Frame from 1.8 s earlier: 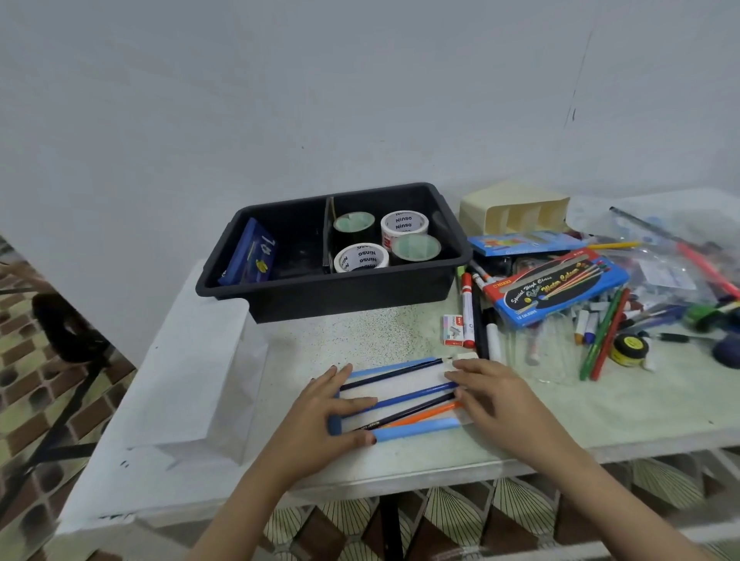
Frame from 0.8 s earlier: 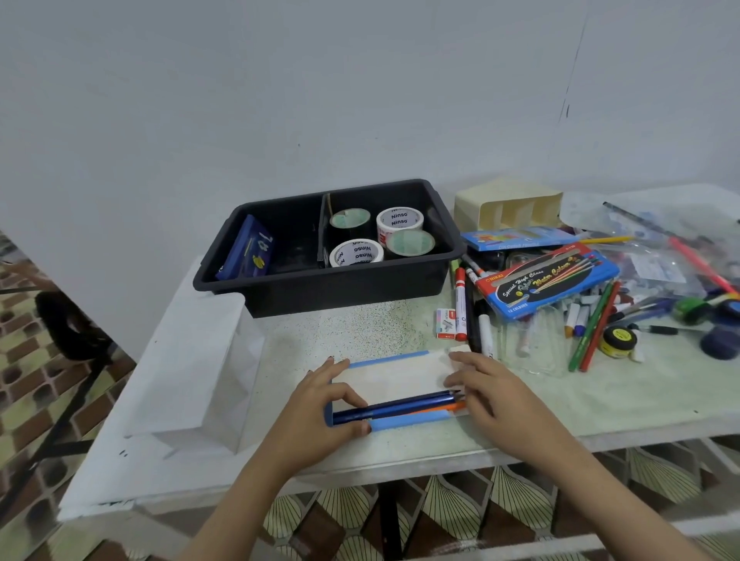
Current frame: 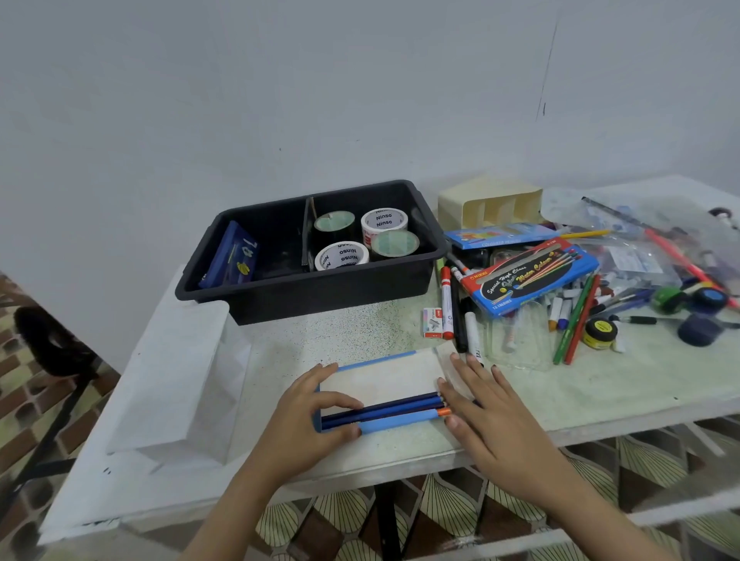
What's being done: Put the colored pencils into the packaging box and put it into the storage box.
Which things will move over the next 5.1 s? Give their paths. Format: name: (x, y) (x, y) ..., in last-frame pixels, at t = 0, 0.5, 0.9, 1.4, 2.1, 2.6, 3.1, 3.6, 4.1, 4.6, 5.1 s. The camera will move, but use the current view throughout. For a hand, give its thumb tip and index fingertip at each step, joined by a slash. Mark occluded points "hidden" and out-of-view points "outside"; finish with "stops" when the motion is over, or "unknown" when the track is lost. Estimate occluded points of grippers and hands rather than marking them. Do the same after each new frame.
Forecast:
red colored pencil: (583, 319) (583, 319) (583, 319) (580, 321) (580, 293) (536, 300) (598, 290) (615, 294) (632, 294) (632, 294) (658, 279)
green colored pencil: (575, 319) (575, 319) (575, 319) (575, 319) (628, 290) (579, 312) (618, 293) (618, 292) (634, 291) (633, 291) (662, 275)
neon pink colored pencil: (684, 263) (684, 263) (684, 263) (684, 263) (684, 263) (684, 263) (684, 263) (676, 256) (672, 259) (739, 224) (710, 256)
left hand: (365, 427)/(370, 401) (388, 422)/(399, 373) (470, 356)/(486, 347) (554, 344)/(563, 331) (594, 302)/(613, 295) (553, 300)/(569, 288) (613, 279)/(639, 287) (632, 283)/(659, 285) (650, 285)/(669, 279) (647, 283)/(667, 277) (675, 266)/(700, 263)
right hand: (447, 409)/(435, 373) (467, 402)/(440, 367) (594, 330)/(573, 319) (591, 289)/(608, 277) (623, 251)/(613, 238) (602, 285)/(599, 278) (645, 251)/(624, 247) (725, 273)/(730, 278) (732, 279)/(729, 279) outside outside

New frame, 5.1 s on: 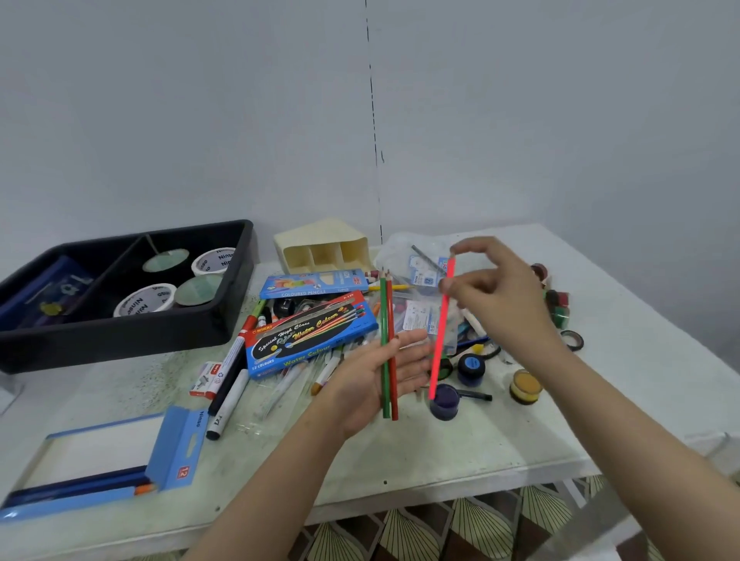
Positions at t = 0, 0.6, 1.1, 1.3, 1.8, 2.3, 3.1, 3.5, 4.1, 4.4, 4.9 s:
red colored pencil: (392, 349) (345, 350) (323, 334) (316, 335) (319, 342) (336, 365) (292, 381) (222, 402) (97, 431) (107, 421) (76, 436)
green colored pencil: (385, 347) (335, 346) (314, 334) (307, 335) (311, 342) (327, 365) (284, 381) (211, 398) (83, 428) (98, 409) (68, 422)
neon pink colored pencil: (442, 327) (354, 358) (333, 345) (326, 345) (329, 352) (344, 360) (301, 383) (231, 406) (106, 435) (114, 424) (83, 439)
yellow colored pencil: (392, 287) (385, 288) (387, 288) (388, 271) (360, 316) (350, 387) (311, 392) (247, 412) (134, 438) (136, 425) (107, 440)
left hand: (402, 337)/(430, 335) (356, 342)/(374, 327) (334, 327)/(348, 308) (326, 326)/(340, 307) (329, 330)/(348, 318) (353, 360)/(373, 349) (313, 376)/(336, 366) (245, 400)/(273, 393) (99, 435)/(136, 415) (28, 441)/(38, 414) (40, 492)/(44, 430)
right hand: (442, 280)/(449, 251) (400, 283)/(393, 276) (405, 283)/(400, 278) (402, 261)/(399, 258) (370, 250)/(354, 234) (351, 312)/(346, 281) (318, 318)/(320, 281) (255, 331)/(247, 302) (157, 357)/(148, 350) (169, 366)/(163, 360) (142, 389)/(137, 382)

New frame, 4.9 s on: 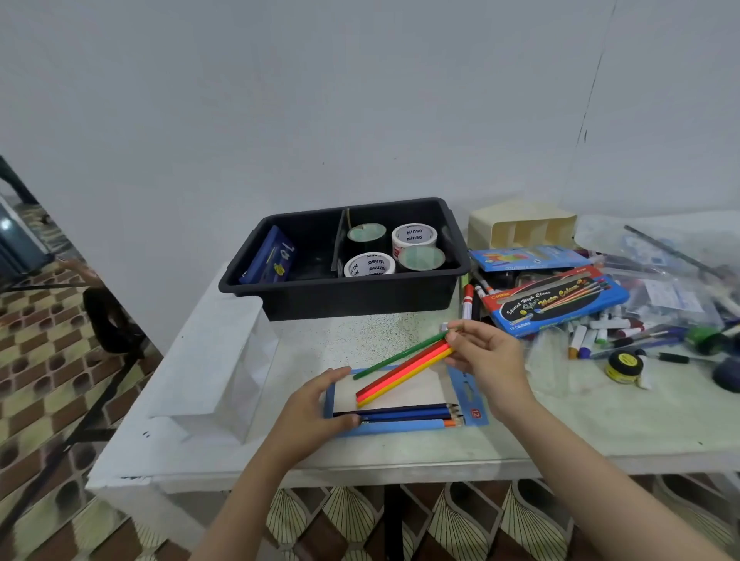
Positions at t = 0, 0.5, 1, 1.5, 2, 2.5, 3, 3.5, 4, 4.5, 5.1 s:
red colored pencil: (400, 369) (379, 382) (384, 387) (385, 388) (388, 397) (406, 393) (406, 393) (406, 393) hidden hidden hidden
green colored pencil: (400, 355) (389, 366) (386, 379) (386, 381) (390, 391) (406, 387) (406, 387) (406, 387) hidden hidden hidden
neon pink colored pencil: (404, 372) (384, 386) (385, 393) (385, 395) (386, 402) (409, 398) (409, 398) (409, 398) hidden hidden hidden
yellow colored pencil: (406, 377) (396, 395) (392, 399) (385, 405) (386, 407) (409, 405) (409, 405) (409, 405) hidden hidden hidden
left hand: (361, 414)/(351, 364) (359, 414)/(351, 364) (365, 413)/(361, 374) (359, 416)/(361, 377) (360, 415)/(367, 382) (369, 417)/(373, 385) (416, 376)/(418, 363) (571, 325)/(577, 302) (572, 309)/(586, 277) (685, 283)/(668, 261) outside/(715, 249)
right hand: (447, 335)/(444, 327) (431, 355)/(437, 355) (438, 369)/(433, 369) (434, 377)/(423, 357) (439, 397)/(429, 377) (439, 394)/(432, 379) (487, 372)/(469, 356) (714, 312)/(688, 304) outside/(735, 269) outside outside

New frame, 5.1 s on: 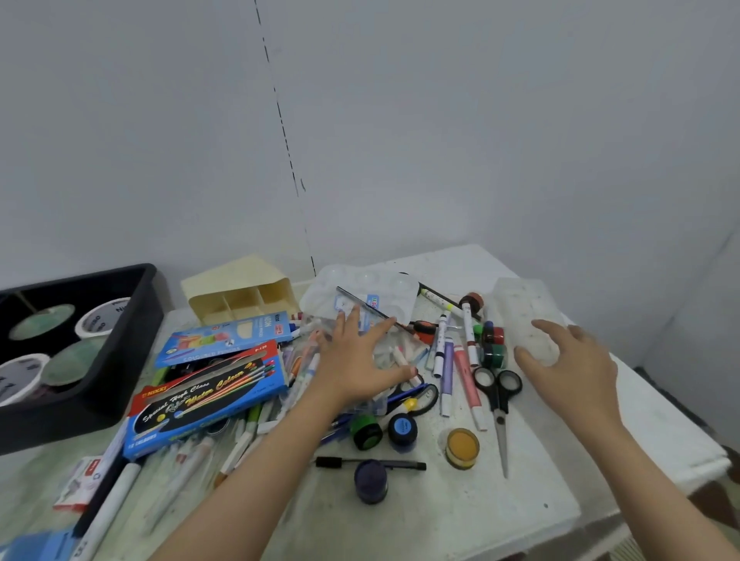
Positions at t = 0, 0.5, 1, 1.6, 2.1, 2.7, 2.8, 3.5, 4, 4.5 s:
dark brown colored pencil: (441, 296) (441, 296) (448, 300) (459, 275) (399, 285) (308, 327) (309, 330) (323, 327) (314, 335) (251, 367)
black colored pencil: (375, 310) (375, 310) (375, 310) (375, 310) (388, 313) (405, 316) (404, 312) (380, 285) (331, 333) (265, 360)
translucent plastic lid: (534, 330) (553, 362) (571, 374) stops
clear plastic tray: hidden hidden hidden (331, 340) (331, 340) hidden hidden hidden hidden (331, 367)
left hand: (414, 367)/(396, 313) (384, 350)/(372, 327) (342, 342)/(359, 316) (374, 335)/(384, 307) (418, 311)/(423, 292) (315, 329)/(338, 319) (315, 331)/(337, 320) (333, 332)/(352, 316) (330, 345)/(349, 332) (263, 364)/(283, 348)
right hand: (518, 348)/(532, 322) (538, 363)/(551, 344) (489, 307)/(490, 314) (488, 265)/(486, 268) (401, 236)/(398, 239) (404, 327)/(383, 327) (407, 326)/(384, 326) (379, 265)/(373, 250) (348, 301)/(348, 285) (338, 396)/(338, 328)

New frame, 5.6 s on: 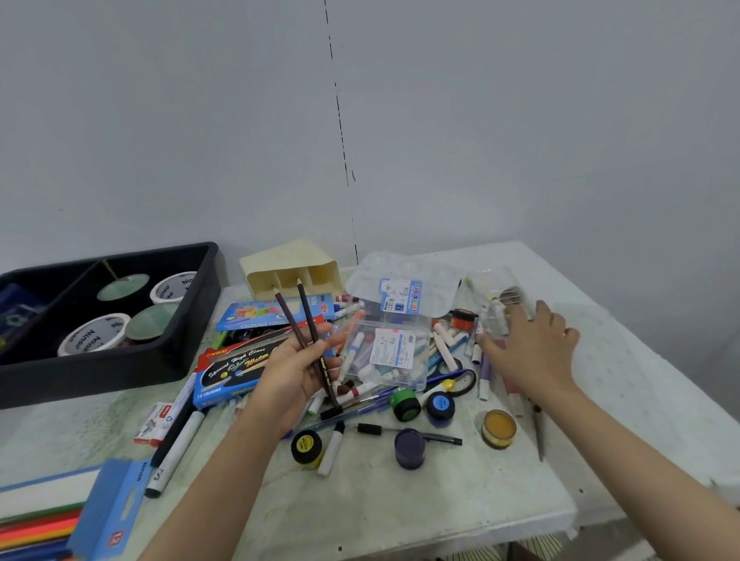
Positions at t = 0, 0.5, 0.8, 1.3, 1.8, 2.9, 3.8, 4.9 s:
dark brown colored pencil: (305, 348) (293, 359) (283, 366) (285, 367) (290, 359) (273, 346) (205, 362) (206, 397)
black colored pencil: (317, 342) (303, 356) (294, 362) (294, 362) (300, 354) (278, 345) (209, 358) (210, 390)
clear hinged plastic case with labels: (395, 327) (395, 327) (394, 324) (397, 314) (474, 300) stops
red and blue watercolor box: (254, 364) (254, 364) (254, 364) (254, 364) (254, 364) (254, 364) (305, 362) (400, 299)
left hand: (323, 344)/(336, 328) (305, 352)/(322, 334) (297, 358)/(314, 340) (298, 356)/(313, 339) (305, 353)/(320, 335) (293, 342)/(300, 314) (230, 355)/(234, 325) (226, 386)/(240, 363)
right hand: (484, 329)/(508, 320) (383, 375)/(398, 314) (386, 365)/(400, 319) (406, 358)/(402, 309) (484, 337)/(476, 292) (416, 325)/(409, 321) (343, 381)/(332, 348) (316, 338)/(326, 337)

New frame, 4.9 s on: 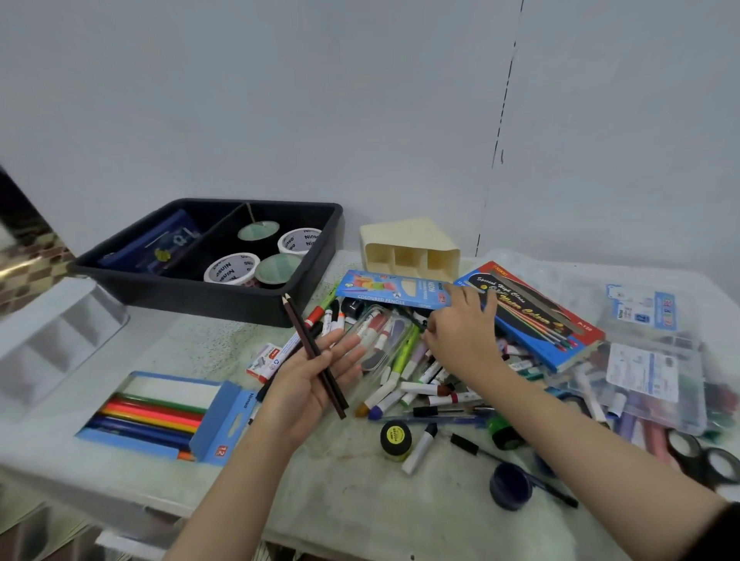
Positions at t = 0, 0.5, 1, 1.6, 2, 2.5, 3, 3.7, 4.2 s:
dark brown colored pencil: (313, 356) (310, 341) (363, 340) (317, 333) (283, 308) (306, 322) (298, 324) (346, 328) (363, 338)
black colored pencil: (318, 352) (314, 337) (371, 338) (324, 327) (290, 303) (311, 319) (303, 321) (352, 326) (370, 334)
dark green colored pencil: (421, 323) (427, 281) (387, 360) (339, 339) (306, 311) (324, 325) (315, 328) (364, 338) (378, 345)
brown colored pencil: hidden hidden hidden hidden hidden (378, 297) (375, 278) (378, 339) (384, 354)
light blue neon pencil box: (394, 289) (394, 289) (394, 289) (384, 281) (399, 312) (422, 348) stops
left hand: (332, 352)/(348, 333) (326, 334)/(345, 316) (379, 346)/(402, 331) (332, 324)/(348, 309) (298, 296)/(310, 278) (324, 315)/(335, 295) (316, 322)/(329, 300) (363, 335)/(386, 317) (381, 347)/(407, 331)
right hand: (423, 327)/(432, 329) (476, 225)/(473, 236) (388, 283)/(394, 294) (407, 292)/(394, 276) (421, 331)/(412, 310) (394, 279)/(379, 275) (394, 268)/(389, 268) (371, 286)/(374, 277) (372, 291)/(371, 277)

